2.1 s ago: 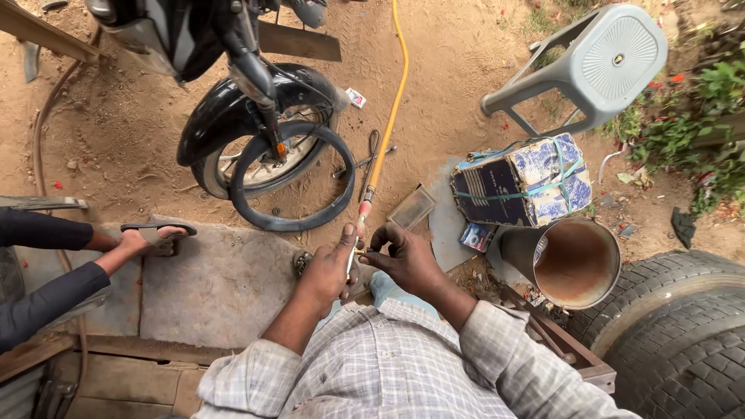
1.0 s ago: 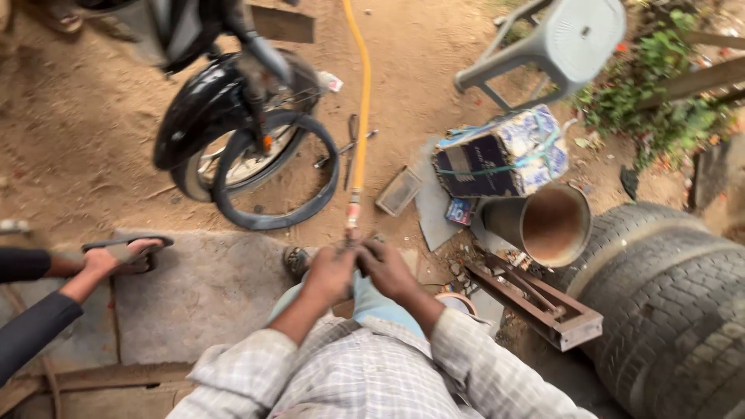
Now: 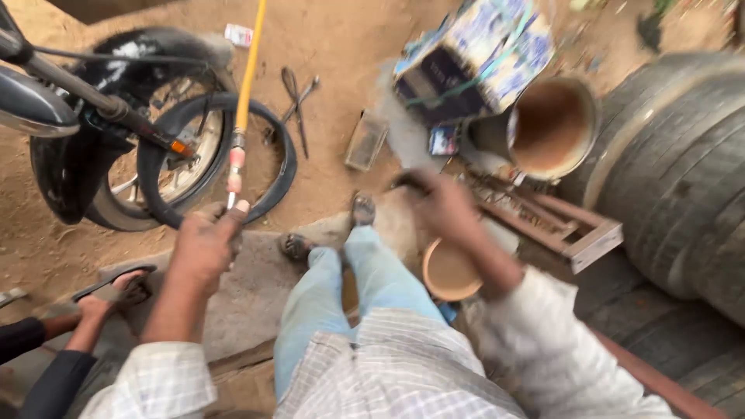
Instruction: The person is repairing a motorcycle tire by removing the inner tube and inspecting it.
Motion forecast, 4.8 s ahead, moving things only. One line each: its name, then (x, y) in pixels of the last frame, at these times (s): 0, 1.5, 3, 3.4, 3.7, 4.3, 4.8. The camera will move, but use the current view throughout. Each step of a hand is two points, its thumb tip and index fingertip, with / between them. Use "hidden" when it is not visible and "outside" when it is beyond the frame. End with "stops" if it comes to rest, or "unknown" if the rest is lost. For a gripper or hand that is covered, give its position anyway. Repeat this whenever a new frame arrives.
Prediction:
yellow air hose with metal nozzle: (243, 105) (291, 110) (301, 83) (282, 98) (281, 97) (282, 96) (277, 89)
black rubber inner tube: (216, 161) (216, 161) (237, 236) (245, 229) (246, 229) (247, 230) (234, 256)
left hand: (243, 207)/(246, 218) (283, 160)/(280, 156) (269, 211)/(258, 210) (266, 207)/(286, 210) (270, 205)/(288, 212) (278, 205)/(284, 209) (258, 215)/(251, 230)
right hand: (404, 194)/(403, 178) (399, 139)/(397, 142) (290, 68)/(299, 86) (275, 87)/(277, 104) (275, 90)/(276, 106) (276, 94)/(277, 108) (271, 97)/(272, 107)

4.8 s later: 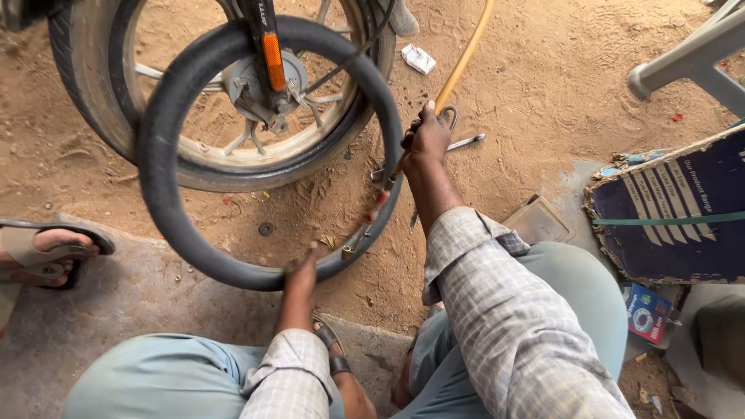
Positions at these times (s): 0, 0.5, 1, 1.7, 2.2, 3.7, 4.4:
yellow air hose with metal nozzle: (445, 95) (456, 94) (453, 97) (453, 92) (452, 95) (470, 64) (559, 57)
black rubber inner tube: (250, 276) (249, 258) (269, 260) (274, 258) (265, 255) (262, 259) (254, 278)
left hand: (315, 244)/(293, 260) (301, 230)/(279, 245) (321, 232)/(308, 242) (313, 234)/(313, 247) (309, 235)/(305, 247) (301, 234)/(294, 245) (132, 182)/(171, 183)
right hand: (432, 102)/(424, 115) (448, 86)/(434, 108) (438, 105)/(423, 126) (433, 111)/(420, 131) (431, 112)/(419, 132) (447, 90)/(441, 96) (602, 149)/(605, 150)

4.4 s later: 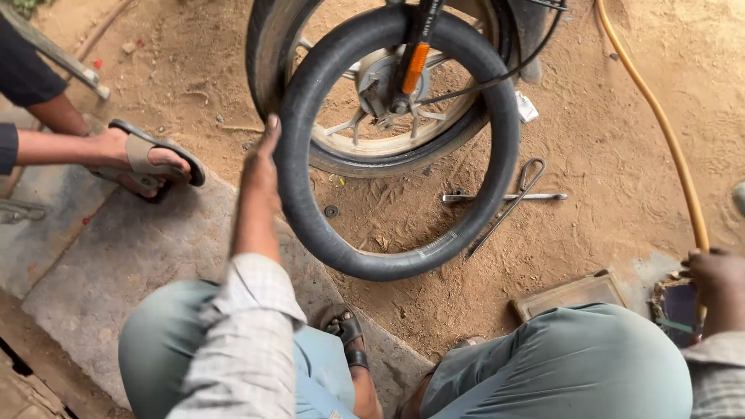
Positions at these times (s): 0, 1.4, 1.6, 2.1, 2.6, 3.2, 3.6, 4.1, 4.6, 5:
yellow air hose with metal nozzle: (675, 145) outside stops
black rubber inner tube: (320, 239) outside outside (572, 48) (563, 43) outside (480, 26) (444, 112) (427, 125) (495, 106)
left hand: (269, 116)/(288, 129) outside (501, 8)/outside (486, 28)/outside (474, 46)/outside outside (406, 23)/outside (399, 52)/(423, 33) (372, 72)/(406, 44) (515, 170)/(555, 171)
right hand: (691, 252)/(693, 254) (652, 40)/outside (665, 29)/outside (608, 120)/(625, 84) (624, 107)/(647, 62) (606, 19)/outside (564, 108)/(604, 57) (439, 235)/(447, 224) (432, 241)/(442, 222) (605, 77)/(499, 103)

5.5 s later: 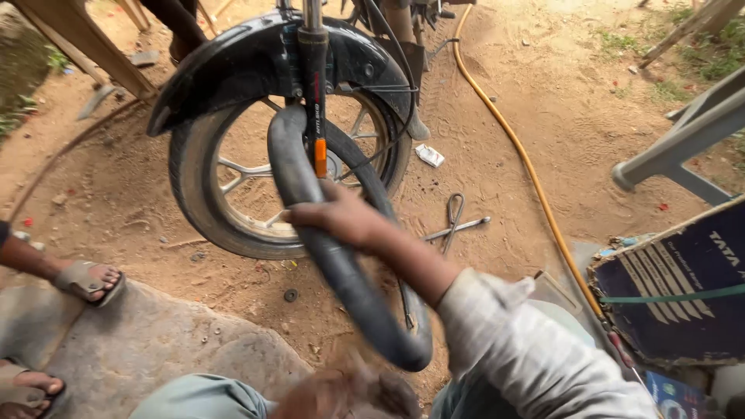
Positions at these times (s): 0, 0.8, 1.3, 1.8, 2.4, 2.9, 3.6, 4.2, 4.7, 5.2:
black rubber inner tube: (326, 250) (346, 263) (326, 295) (308, 322) (332, 302) (342, 302) (386, 238) stops
right hand: (285, 218)/(301, 200) (371, 273)/(369, 256) (347, 286)/(343, 265) (336, 350)/(339, 311) (346, 348)/(359, 301) (362, 321)/(372, 303) (352, 295)/(349, 289) (347, 295)/(347, 293) (347, 296)/(347, 290) (340, 282)/(342, 288)

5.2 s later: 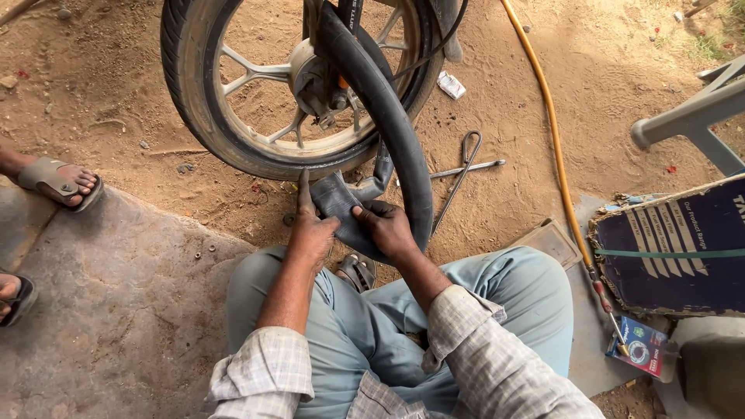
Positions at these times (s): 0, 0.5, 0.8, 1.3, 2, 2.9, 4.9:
black rubber inner tube: (410, 169) (408, 167) (393, 176) (398, 178) (394, 166) (387, 154) hidden
left hand: (337, 223)/(303, 170) (337, 221)/(305, 165) (335, 211)/(301, 152) (339, 216)/(305, 163) (335, 210)/(301, 158) (338, 206)/(299, 158) outside
right hand: (354, 210)/(354, 216) (359, 208)/(354, 209) (354, 263)/(349, 254) (363, 273)/(352, 252) (333, 274)/(332, 262) (370, 204)/(372, 202) (52, 364)/(83, 357)

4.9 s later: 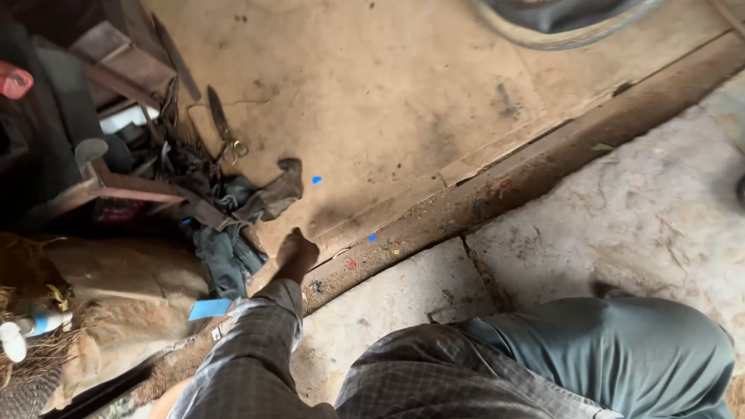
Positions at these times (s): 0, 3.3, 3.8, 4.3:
flat metal file: (175, 56) hidden hidden outside
left hand: (307, 245)/(295, 232) (232, 184)/(207, 153) unknown

